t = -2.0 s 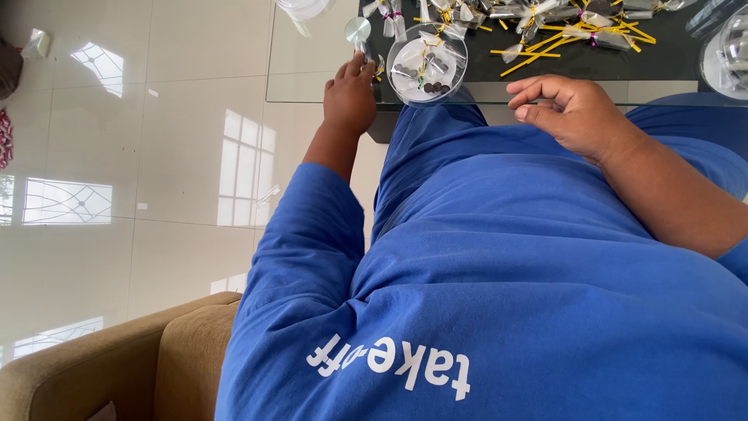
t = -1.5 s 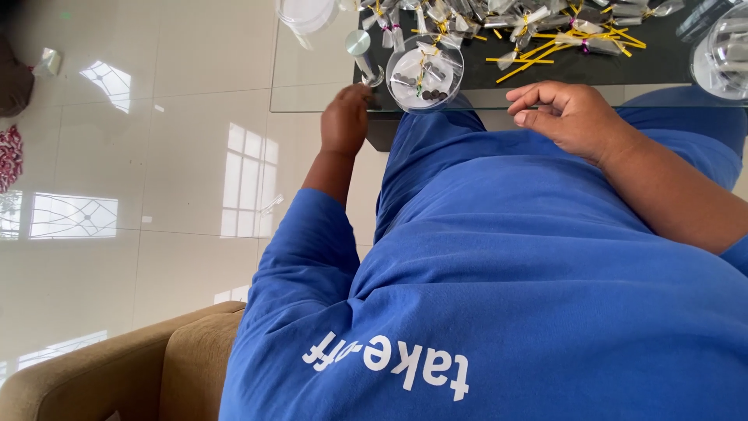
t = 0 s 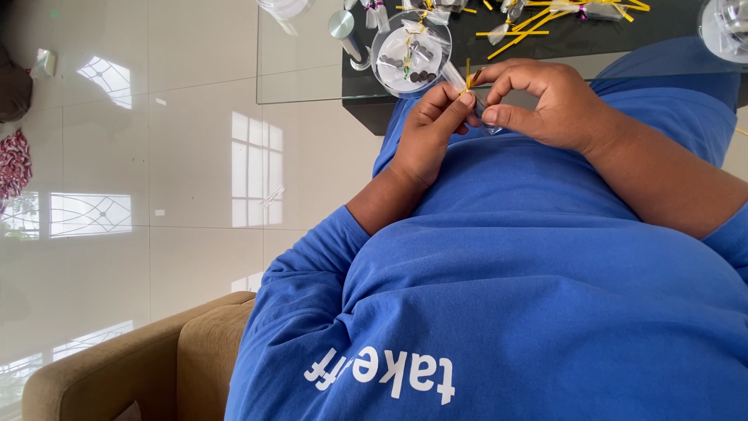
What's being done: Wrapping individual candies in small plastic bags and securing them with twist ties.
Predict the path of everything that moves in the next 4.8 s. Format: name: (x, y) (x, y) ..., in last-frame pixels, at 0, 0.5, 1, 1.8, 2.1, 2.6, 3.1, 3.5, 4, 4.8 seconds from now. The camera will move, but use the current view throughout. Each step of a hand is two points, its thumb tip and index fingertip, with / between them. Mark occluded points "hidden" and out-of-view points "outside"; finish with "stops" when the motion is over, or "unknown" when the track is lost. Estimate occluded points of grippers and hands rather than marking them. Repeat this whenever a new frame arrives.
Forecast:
clear candy bag with gold twist tie: (470, 98) (437, 113) (433, 114) (485, 112) (470, 114) stops
left hand: (470, 99)/(468, 112) (437, 110)/(442, 114) (435, 106)/(441, 114) (483, 112)/(484, 111) (474, 114)/(471, 110) (468, 111)/(469, 113) (469, 111)/(466, 115) (467, 111)/(467, 120) (461, 111)/(461, 125) (470, 114)/(471, 119)
right hand: (486, 116)/(488, 105) (454, 91)/(457, 95) (453, 104)/(454, 102) (492, 97)/(496, 96) (481, 100)/(485, 96) (477, 114)/(476, 97) (479, 108)/(479, 103) (477, 108)/(481, 109) (473, 113)/(477, 116) (482, 105)/(484, 106)

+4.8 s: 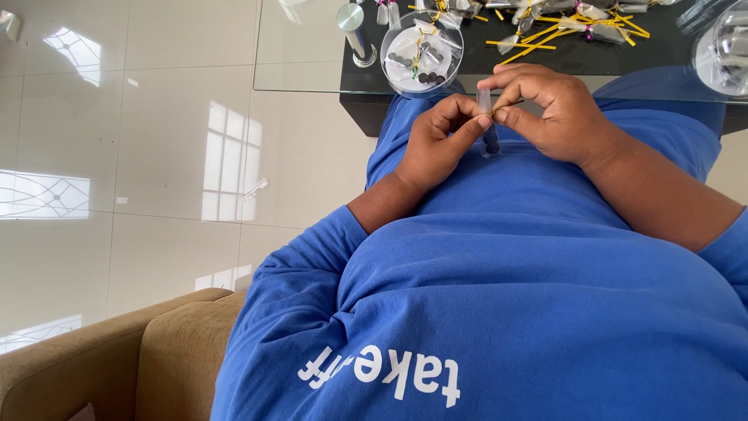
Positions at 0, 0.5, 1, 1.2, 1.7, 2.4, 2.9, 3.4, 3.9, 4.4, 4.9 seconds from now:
clear candy bag with gold twist tie: (489, 123) (481, 113) (462, 99) (425, 38) (436, 38) stops
clear candy bag with purple twist tie: (593, 30) (593, 30) (593, 30) (593, 30) (593, 30) (593, 30) (593, 30) (593, 30) (608, 14) outside (505, 48)
left hand: (488, 120)/(487, 124) (481, 113)/(478, 117) (460, 92)/(454, 91) (421, 40)/(404, 14) (412, 44)/(404, 11) (453, 71)/(436, 30) (459, 70)/(436, 21) (455, 118)/(452, 81) (452, 117)/(455, 90) (475, 80)/(483, 47) (496, 74)/(512, 61)
right hand: (496, 113)/(498, 114) (502, 110)/(498, 105) (504, 105)/(502, 96) (504, 105)/(500, 90) (503, 105)/(501, 95) (526, 79)/(523, 70) (580, 52)/(580, 36) (621, 30)/(621, 19) (618, 29)/(624, 21) outside (512, 72)/(497, 67)

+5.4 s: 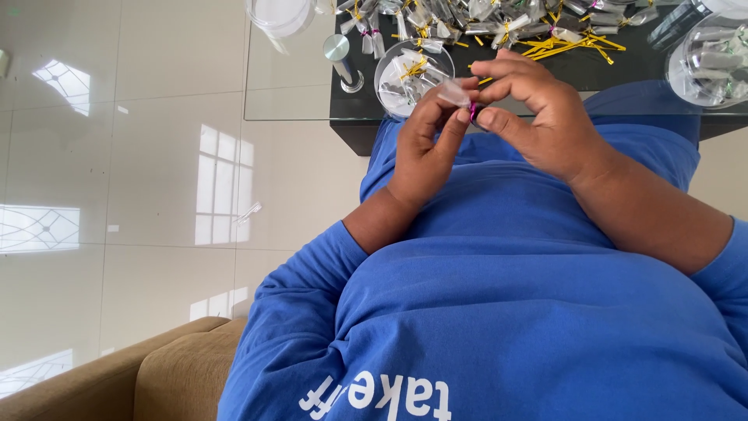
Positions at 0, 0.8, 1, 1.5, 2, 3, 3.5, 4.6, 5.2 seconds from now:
clear candy bag with purple twist tie: (467, 105) (504, 112) (495, 115) (472, 117) (474, 120) (465, 130) (477, 132) stops
left hand: (464, 111)/(475, 95) (467, 119)/(472, 100) (468, 120)/(473, 93) (468, 122)/(468, 100) (468, 124)/(471, 109) (472, 129)/(471, 112) (477, 133)/(474, 119) (461, 121)/(480, 111) (468, 123)/(475, 95)
right hand: (481, 116)/(475, 102) (476, 119)/(483, 108) (478, 117)/(486, 107) (477, 121)/(476, 104) (489, 114)/(487, 116) (487, 109)/(485, 109) (490, 109)/(490, 109) (489, 104)/(487, 101) (485, 116)/(482, 108)

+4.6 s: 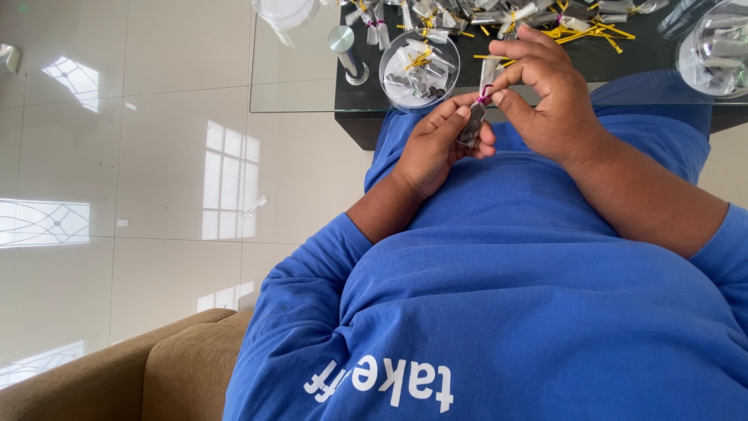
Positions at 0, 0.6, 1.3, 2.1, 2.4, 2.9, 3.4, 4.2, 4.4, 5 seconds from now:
left hand: (467, 109)/(487, 99) (474, 111)/(482, 82) (450, 102)/(468, 75) (468, 109)/(472, 85) (467, 109)/(472, 83) (482, 121)/(480, 94) (473, 112)/(483, 98) (471, 113)/(481, 99) (477, 118)/(485, 105) (478, 117)/(482, 105)
right hand: (496, 92)/(494, 88) (492, 104)/(488, 96) (501, 99)/(495, 97) (486, 109)/(487, 103) (490, 103)/(488, 101) (493, 98)/(495, 98) (486, 108)/(489, 104) (489, 108)/(487, 98) (492, 103)/(497, 111) (492, 107)/(492, 103)

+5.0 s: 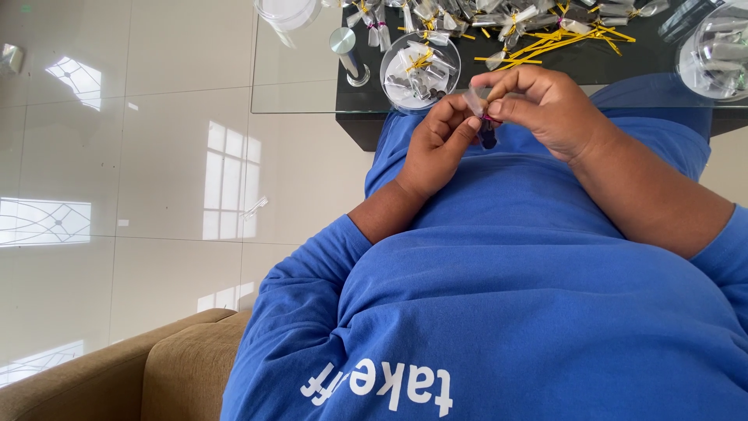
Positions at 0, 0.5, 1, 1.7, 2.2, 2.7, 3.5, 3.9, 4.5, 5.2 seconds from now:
left hand: (477, 120)/(481, 107) (466, 113)/(470, 103) (477, 121)/(481, 115) (465, 110)/(472, 104) (474, 116)/(480, 111) (470, 118)/(472, 107) (480, 120)/(483, 122) (468, 112)/(478, 103) (469, 113)/(472, 101) (493, 136)/(483, 109)
right hand: (492, 109)/(492, 105) (485, 116)/(481, 105) (498, 114)/(501, 125) (483, 113)/(481, 103) (488, 114)/(488, 111) (490, 112)/(488, 109) (488, 107)/(485, 107) (496, 99)/(495, 90) (486, 116)/(481, 110) (497, 96)/(492, 99)

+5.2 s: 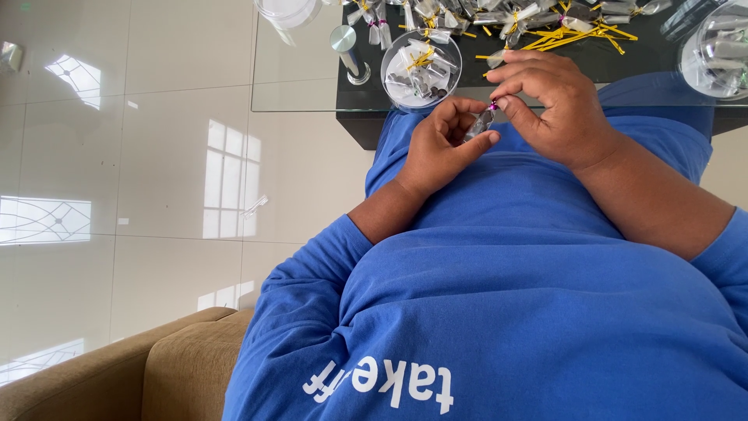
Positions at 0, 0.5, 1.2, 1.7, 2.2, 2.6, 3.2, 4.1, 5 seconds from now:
clear candy bag with purple twist tie: (486, 115) (473, 108) (472, 110) (473, 112) (471, 109) (476, 106) (477, 114) (478, 116) (481, 121)
left hand: (495, 135)/(484, 108) (462, 111)/(450, 77) (465, 115)/(449, 72) (474, 121)/(452, 71) (472, 119)/(449, 71) (477, 123)/(458, 70) (484, 126)/(467, 120) (486, 129)/(470, 127) (482, 127)/(473, 90)
right hand: (499, 95)/(494, 97) (492, 108)/(484, 106) (489, 112)/(480, 112) (493, 106)/(486, 109) (486, 127)/(480, 107) (484, 122)/(483, 117) (490, 114)/(487, 116) (492, 116)/(489, 118) (488, 109)/(488, 109)

